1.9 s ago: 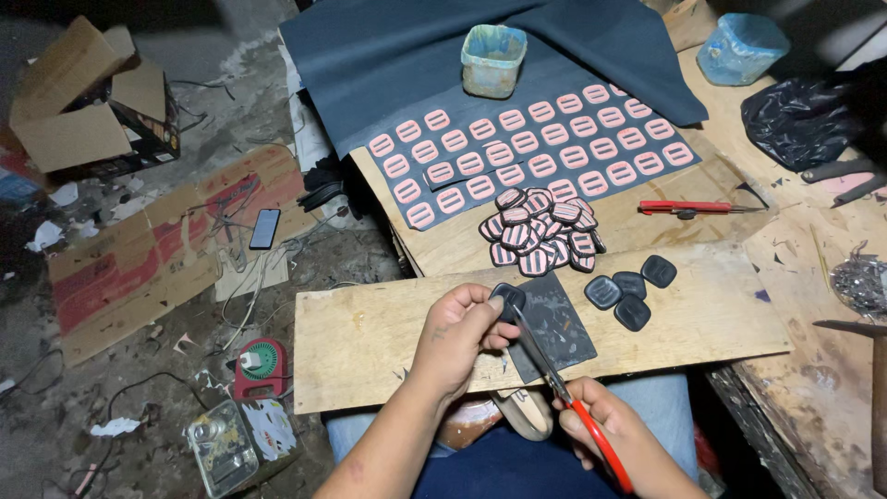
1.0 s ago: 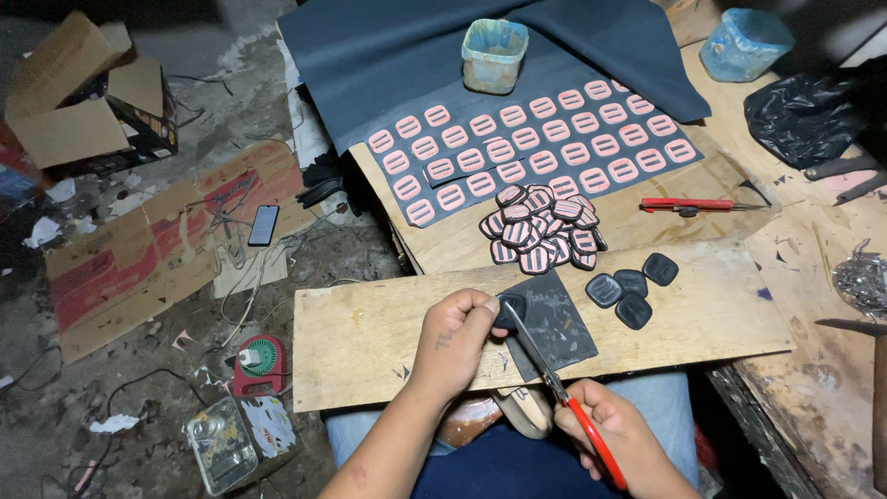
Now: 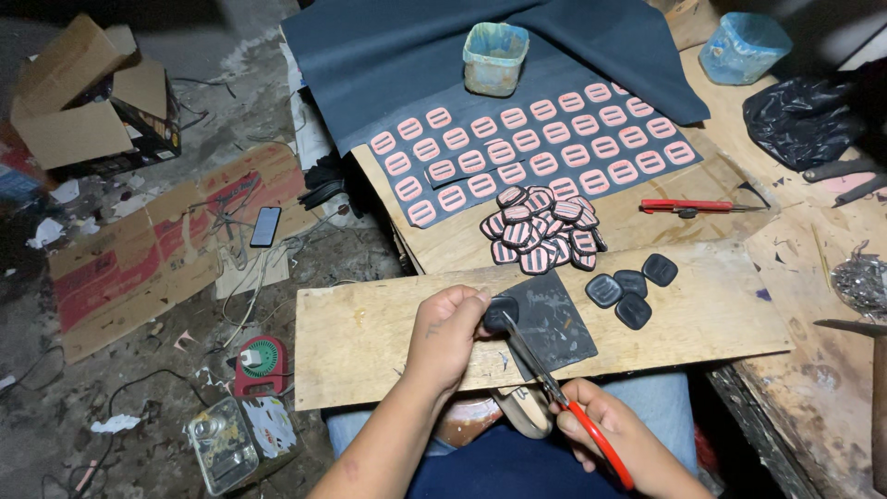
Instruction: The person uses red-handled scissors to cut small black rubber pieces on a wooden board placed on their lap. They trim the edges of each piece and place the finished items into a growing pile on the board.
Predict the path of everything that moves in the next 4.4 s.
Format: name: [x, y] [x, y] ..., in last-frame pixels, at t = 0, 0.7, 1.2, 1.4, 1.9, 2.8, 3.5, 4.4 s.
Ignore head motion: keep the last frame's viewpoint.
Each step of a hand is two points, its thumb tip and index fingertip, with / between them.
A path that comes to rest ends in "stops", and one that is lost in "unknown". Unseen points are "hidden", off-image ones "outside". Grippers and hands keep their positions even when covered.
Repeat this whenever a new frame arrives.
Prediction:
left hand: [487, 294]/[495, 310] [489, 299]/[493, 322] [497, 312]/[491, 295] [492, 304]/[495, 309] stops

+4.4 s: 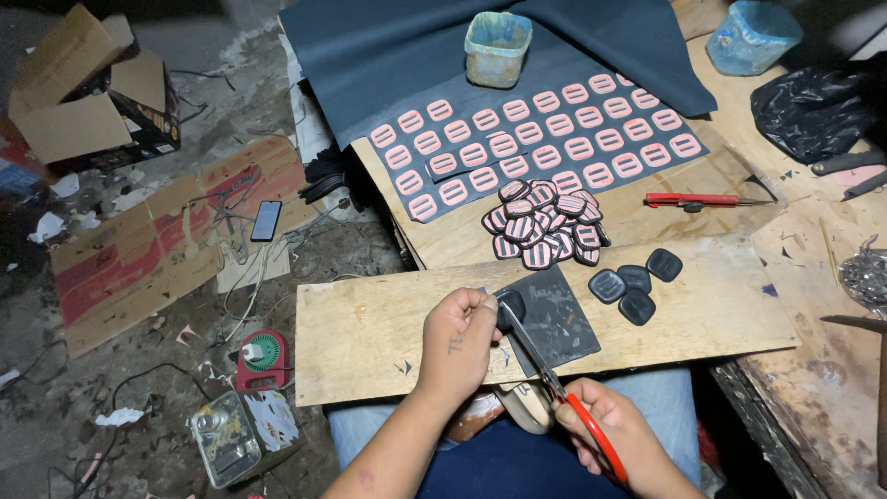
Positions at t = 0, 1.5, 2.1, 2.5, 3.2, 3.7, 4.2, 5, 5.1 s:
red-handled scissors: [559, 387] [581, 376] [586, 377] [605, 372] [568, 383] [565, 384] stops
black rounded-square rubber piece: [509, 308] [606, 266] stops
black rubber piece with pink back: [518, 227] [499, 245] [554, 326] [557, 313] [525, 298] [526, 297] [519, 294] [513, 299] [513, 299]
left hand: [493, 301]/[497, 312] [486, 253]/[484, 234] [523, 318]/[530, 305] [556, 335]/[558, 310] [513, 291]/[517, 279] [519, 304]/[514, 279] [508, 289]/[500, 273] [496, 293]/[486, 276] [496, 294]/[486, 276]
right hand: [560, 407]/[560, 416] [574, 402]/[571, 391] [596, 394]/[565, 389] [614, 389]/[582, 378] [569, 404]/[558, 401] [565, 406]/[557, 404] stops

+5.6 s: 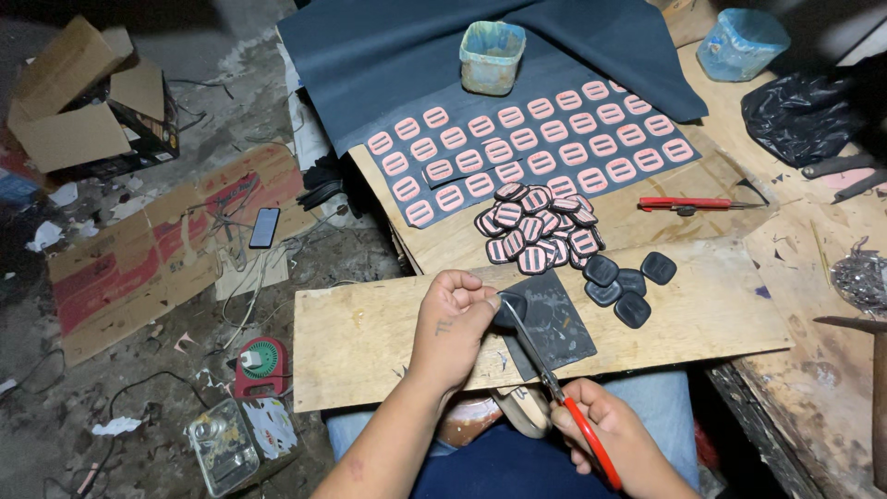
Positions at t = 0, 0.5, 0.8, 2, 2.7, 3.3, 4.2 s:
left hand: [494, 302]/[480, 284] [494, 303]/[480, 282] [505, 306]/[507, 294] [478, 295]/[491, 299] [490, 297]/[499, 315] [485, 295]/[491, 304] [489, 292]/[494, 298]

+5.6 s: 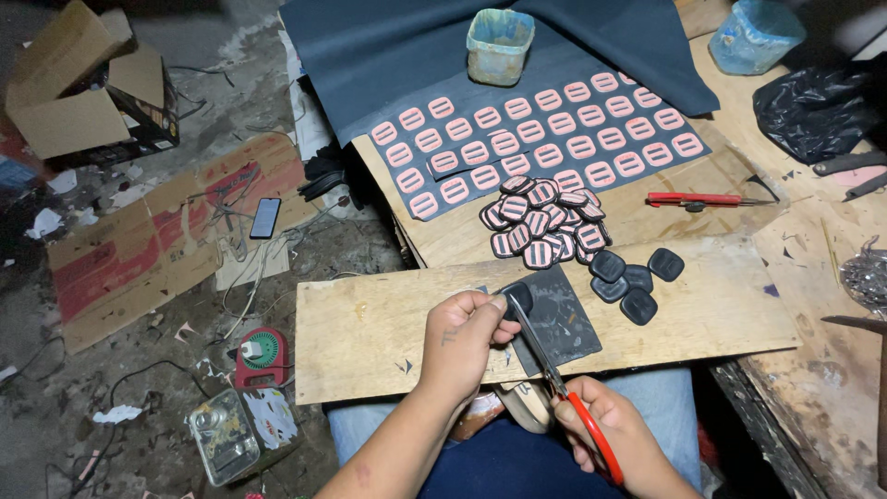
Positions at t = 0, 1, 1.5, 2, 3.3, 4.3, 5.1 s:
black rubber piece with pink back: [514, 302] [512, 304] [510, 306] [505, 292] [503, 306] [512, 301] [509, 282]
left hand: [500, 301]/[507, 312] [500, 296]/[505, 300] [497, 297]/[508, 305] [499, 298]/[503, 277] [499, 306]/[499, 302] [505, 305]/[505, 307] [499, 290]/[504, 282]

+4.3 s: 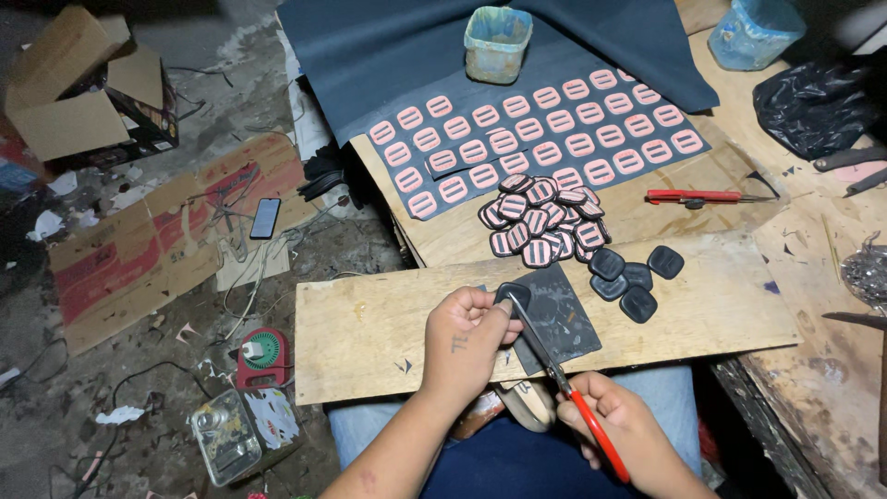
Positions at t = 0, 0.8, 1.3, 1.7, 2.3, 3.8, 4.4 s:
red-handled scissors: [563, 383] [565, 384] [597, 379] [586, 373] [563, 379] stops
black rubber piece with pink back: [511, 299] [509, 280] [611, 269] stops
black rubber piece with pink back: [536, 252] [536, 252] [533, 253] [529, 269] [524, 292] [526, 289] [516, 291]
left hand: [505, 304]/[504, 306] [498, 288]/[503, 281] [541, 255]/[520, 232] [535, 266]/[529, 257] [507, 283]/[514, 291] [511, 293]/[524, 293] [503, 287]/[511, 291]
right hand: [562, 406]/[566, 409] [557, 420]/[567, 406] [587, 415]/[586, 396] [577, 401]/[576, 389] [559, 403]/[553, 394] [563, 391]/[555, 403] [574, 390]/[548, 405]

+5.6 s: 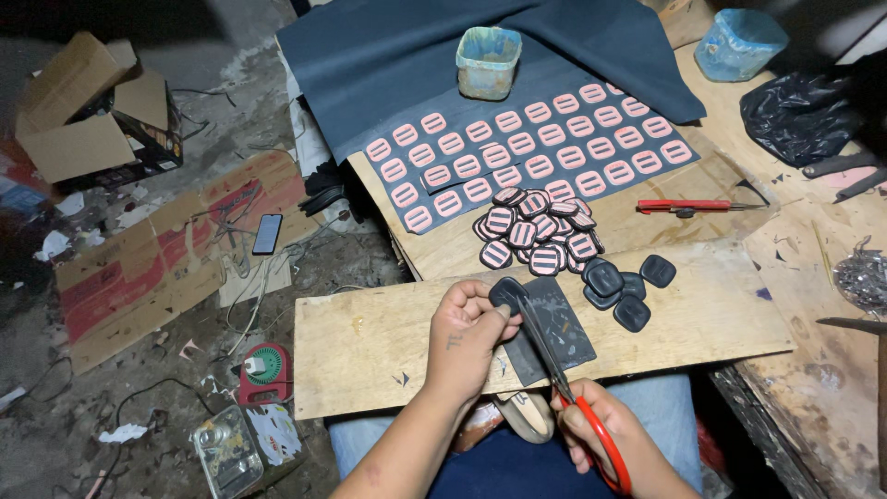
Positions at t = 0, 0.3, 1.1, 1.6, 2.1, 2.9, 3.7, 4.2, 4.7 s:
black rubber piece with pink back: [507, 295] [509, 304] [504, 314] [504, 317] [510, 309] [505, 317] [499, 302] [505, 313] [505, 311]
left hand: [505, 305]/[498, 291] [493, 297]/[498, 300] [491, 299]/[501, 317] [490, 303]/[498, 315] [497, 301]/[500, 308] [489, 299]/[504, 314] [496, 305]/[500, 298] [499, 315]/[502, 312] [500, 313]/[504, 311]
right hand: [563, 409]/[555, 407] [561, 411]/[555, 413] [553, 424]/[562, 418] [554, 427]/[569, 419] [562, 416]/[556, 410] [558, 412]/[560, 419] [560, 418]/[561, 414] stops

